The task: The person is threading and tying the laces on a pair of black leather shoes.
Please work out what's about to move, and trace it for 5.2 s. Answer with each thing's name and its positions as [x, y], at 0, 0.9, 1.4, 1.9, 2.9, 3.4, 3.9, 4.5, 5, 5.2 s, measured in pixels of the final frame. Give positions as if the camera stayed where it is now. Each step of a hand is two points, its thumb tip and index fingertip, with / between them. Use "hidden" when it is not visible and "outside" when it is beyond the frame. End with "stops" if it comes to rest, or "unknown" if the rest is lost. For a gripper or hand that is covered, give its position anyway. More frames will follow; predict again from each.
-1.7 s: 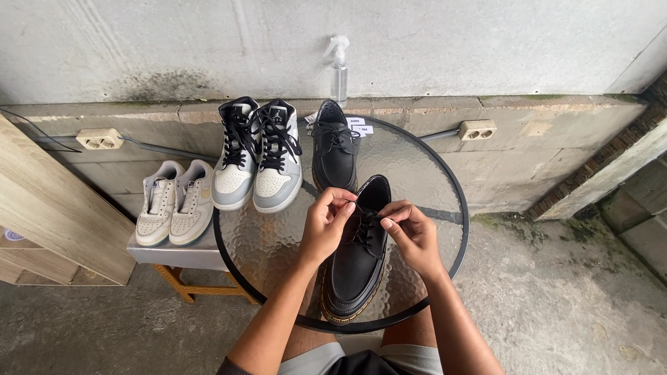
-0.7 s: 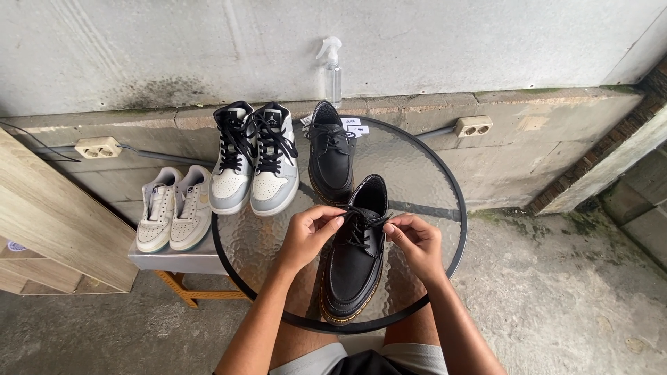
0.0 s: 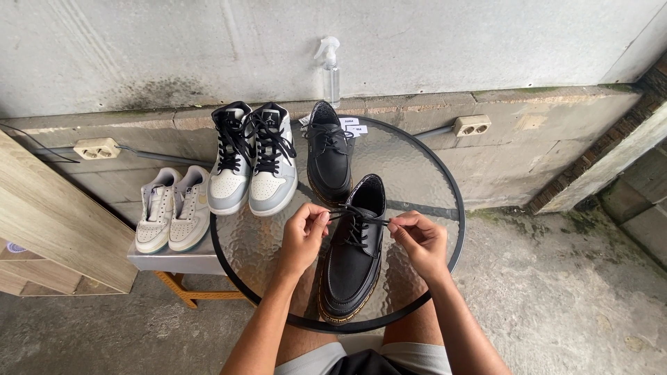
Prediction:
left hand: [324, 213]/[328, 215] [347, 197]/[348, 197] [345, 202]/[343, 196] [338, 208]/[335, 209] [348, 229]/[344, 234] [342, 230]/[345, 228] [349, 232]/[347, 234] [344, 233]/[347, 232] [354, 224]/[352, 225] [349, 226]/[352, 222]
right hand: [390, 226]/[393, 221] [375, 232]/[382, 223] [368, 223]/[374, 228] [362, 239]/[373, 234] [370, 243]/[374, 238] [368, 238]/[368, 231] [370, 242]/[369, 235] [371, 241]/[366, 233] [369, 228]/[376, 232] [370, 227]/[377, 229]

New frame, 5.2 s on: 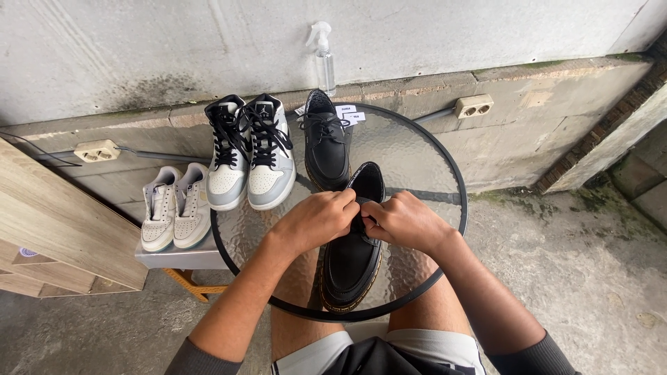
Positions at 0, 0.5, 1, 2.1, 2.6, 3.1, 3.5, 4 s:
left hand: [347, 217]/[349, 213] [344, 217]/[343, 217] [346, 217]/[347, 220] [344, 209]/[337, 220] [343, 211]/[346, 202] [359, 205]/[361, 203] [361, 207]/[357, 204] [367, 204]/[357, 202]
right hand: [367, 218]/[375, 219] [371, 221]/[372, 216] [370, 220]/[371, 216] [372, 216]/[370, 209] [378, 218]/[375, 203] [367, 206]/[367, 204] [366, 199]/[369, 201] [360, 223]/[368, 213]

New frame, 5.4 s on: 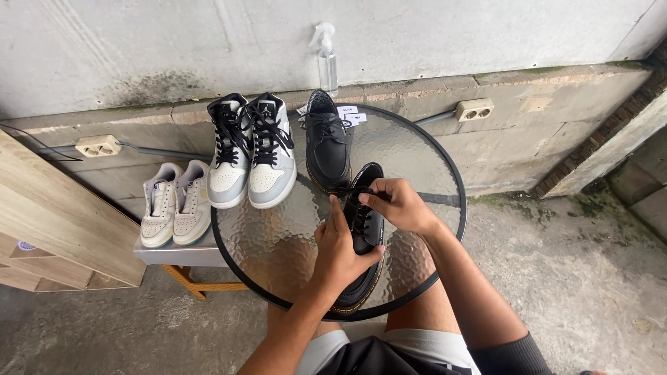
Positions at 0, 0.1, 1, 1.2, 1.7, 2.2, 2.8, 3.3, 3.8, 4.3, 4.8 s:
left hand: [381, 249]/[335, 196] [381, 250]/[334, 196] [366, 203]/[362, 191] [360, 204]/[360, 193] [293, 164]/[293, 156] [347, 190]/[350, 180] [366, 190]/[364, 197] [347, 187]/[351, 194] [317, 188]/[323, 194] [322, 204]/[318, 216] [344, 205]/[351, 199]
right hand: [362, 195]/[373, 208] [361, 195]/[370, 207] [368, 201]/[365, 178] [376, 197]/[371, 175] [375, 202]/[370, 187] [419, 164]/[406, 156] [373, 209]/[367, 205] [376, 187]/[370, 194] [417, 192]/[408, 203] [400, 195]/[413, 213] [378, 211]/[386, 214]

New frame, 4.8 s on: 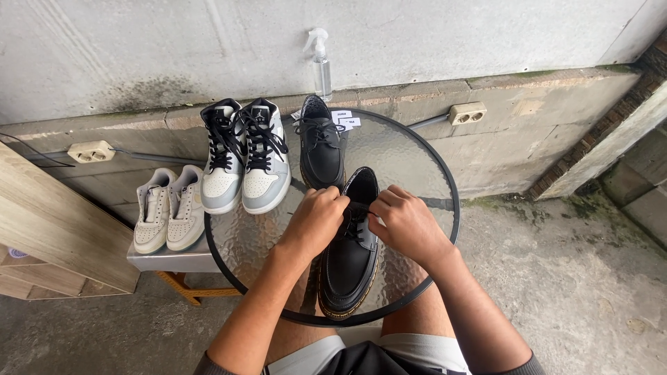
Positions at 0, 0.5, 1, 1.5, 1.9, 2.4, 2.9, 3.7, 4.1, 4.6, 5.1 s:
black leather shoe: [349, 246] [348, 246] [358, 256] [350, 262] [353, 270] [345, 257] [341, 248] stops
left hand: [338, 210]/[345, 204] [334, 218]/[338, 222] [344, 224]/[349, 227] [325, 235]/[331, 244] [333, 240]/[335, 253] [342, 206]/[347, 217] [338, 194]/[346, 200] [346, 189]/[347, 202] [340, 195]/[352, 199] [350, 218]/[355, 206] [348, 212]/[344, 199]
right hand: [371, 217]/[379, 220] [376, 196]/[373, 212] [375, 205]/[373, 214] [363, 211]/[360, 226] [361, 216]/[353, 225] [372, 207]/[367, 219] [375, 211]/[366, 213] [357, 206]/[352, 207] [363, 199]/[356, 198] [354, 200]/[357, 186] [354, 201]/[359, 192]

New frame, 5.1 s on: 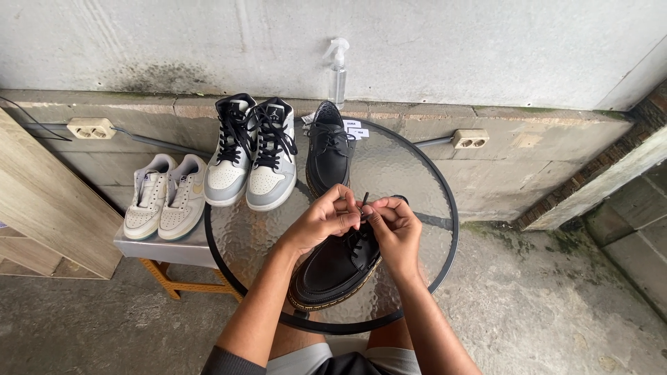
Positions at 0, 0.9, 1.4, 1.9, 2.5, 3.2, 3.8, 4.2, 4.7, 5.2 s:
left hand: [359, 217]/[356, 205] [363, 223]/[371, 212] [368, 219]/[369, 205] [364, 216]/[383, 209] [365, 213]/[369, 199] [364, 208]/[371, 206] [361, 205]/[366, 201] [359, 203]/[364, 204] [346, 212]/[355, 209] [347, 210]/[350, 209]
right hand: [365, 208]/[371, 200] [371, 208]/[369, 207] [374, 207]/[372, 207] [370, 222]/[371, 217] [365, 228]/[369, 226] [373, 251]/[374, 251] [373, 261]/[372, 258] [373, 267]/[372, 262] [389, 253]/[391, 250] [393, 250]/[397, 252]

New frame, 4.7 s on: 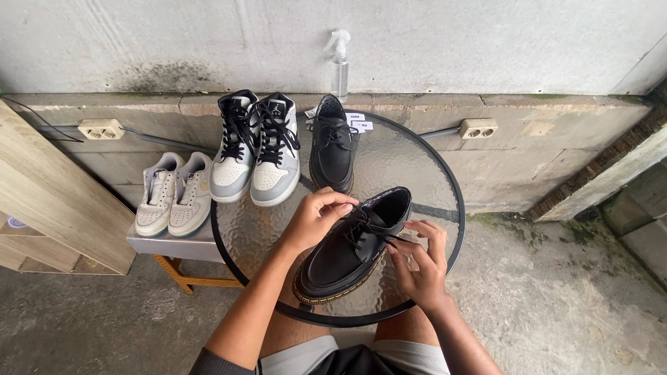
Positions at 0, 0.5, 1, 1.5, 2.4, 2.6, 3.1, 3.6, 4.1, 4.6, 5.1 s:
black leather shoe: [350, 247] [350, 247] [351, 247] [350, 247] [354, 249] [363, 262] [398, 252] [384, 168] [375, 158] [378, 182] [379, 214]
black leather shoe: [332, 146] [332, 146] [332, 146] [332, 146] [332, 146] [332, 146] [332, 146] [334, 143] [335, 150] [337, 181] [336, 215]
left hand: [349, 206]/[357, 203] [350, 204]/[353, 203] [350, 204]/[356, 205] [347, 203]/[353, 205] [332, 231]/[344, 226] [331, 248]/[357, 241] [358, 252]/[371, 232] [350, 150]/[307, 129] [351, 150]/[319, 136] [353, 184]/[325, 167] [352, 221]/[326, 201]
right hand: [392, 246]/[394, 243] [396, 243]/[400, 245] [399, 252]/[405, 252] [398, 249]/[403, 248] [366, 270]/[381, 239] [361, 275]/[392, 232] [391, 259]/[402, 237] [363, 175]/[394, 148] [359, 163]/[383, 146] [359, 183]/[391, 157] [357, 223]/[393, 185]

